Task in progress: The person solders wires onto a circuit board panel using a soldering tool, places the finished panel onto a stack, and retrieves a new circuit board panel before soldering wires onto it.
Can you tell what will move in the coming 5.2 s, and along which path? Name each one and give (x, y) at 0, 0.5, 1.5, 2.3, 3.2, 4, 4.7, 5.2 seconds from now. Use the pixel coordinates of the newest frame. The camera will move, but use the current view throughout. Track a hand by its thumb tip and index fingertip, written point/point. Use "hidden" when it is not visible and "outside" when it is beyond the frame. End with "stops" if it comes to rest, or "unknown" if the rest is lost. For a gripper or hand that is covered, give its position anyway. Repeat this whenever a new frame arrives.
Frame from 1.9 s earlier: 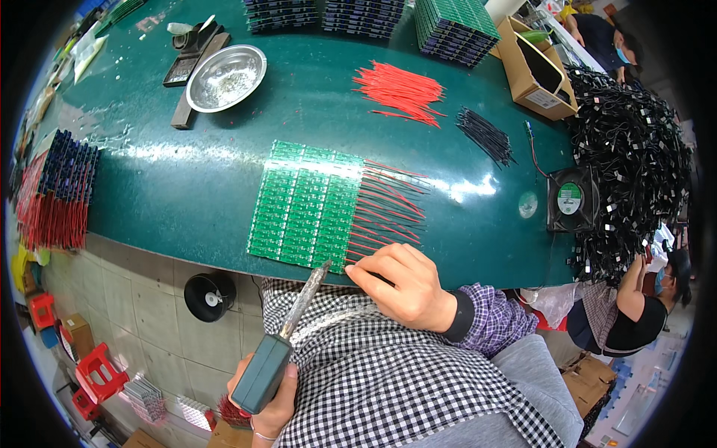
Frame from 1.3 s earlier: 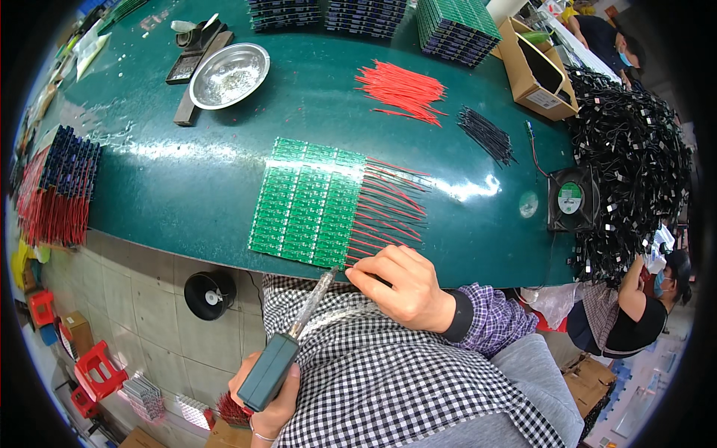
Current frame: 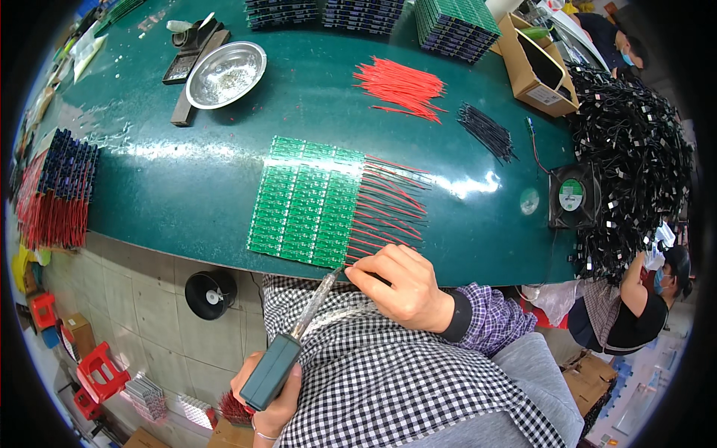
gray-green soldering gun: (282, 351) (270, 350) (174, 194) (195, 186) (202, 237) (202, 203) (194, 215) (196, 213)
small bunch of red wires: hidden hidden hidden (378, 80) (387, 77) (361, 93) (358, 102) (355, 140)
left hand: (293, 367)/(283, 360) (287, 365)/(273, 358) (196, 216)/(179, 204) (196, 244)/(180, 231) (235, 257)/(217, 241) (226, 251)/(194, 224) (227, 246)/(202, 216) (223, 248)/(214, 215)
right hand: (363, 284)/(357, 272) (366, 283)/(353, 269) (414, 129)/(416, 125) (393, 86)/(387, 78) (403, 83)/(397, 73) (351, 132)/(353, 130) (353, 139)/(356, 132) (370, 152)/(369, 143)

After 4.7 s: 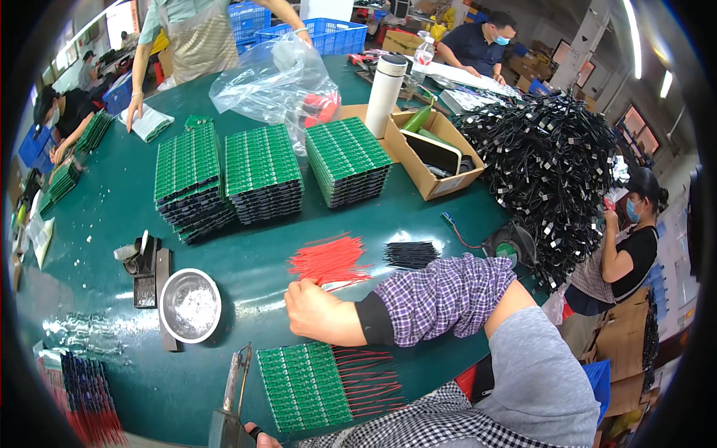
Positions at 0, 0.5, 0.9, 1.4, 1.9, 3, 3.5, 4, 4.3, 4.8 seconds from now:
gray-green soldering gun: (227, 421) (227, 418) (264, 414) (286, 427) (292, 424) (287, 427) (291, 420) (286, 427) stops
small bunch of red wires: (300, 282) (315, 327) (322, 338) (313, 349) stops
left hand: (263, 434)/(233, 419) (261, 437)/(240, 415) (286, 433)/(258, 418) (300, 442)/(275, 434) (305, 439)/(278, 434) (300, 442)/(281, 436) (306, 435)/(285, 430) (300, 441)/(278, 434) (301, 441)/(276, 433) (305, 442)/(279, 434)
right hand: (311, 315)/(311, 308) (330, 331)/(326, 325) (336, 341)/(323, 334) (328, 354)/(317, 346) (329, 356)/(319, 347) (328, 355)/(320, 346) (330, 356)/(320, 346) (329, 355)/(319, 346) (328, 357)/(318, 346) (333, 361)/(318, 349)

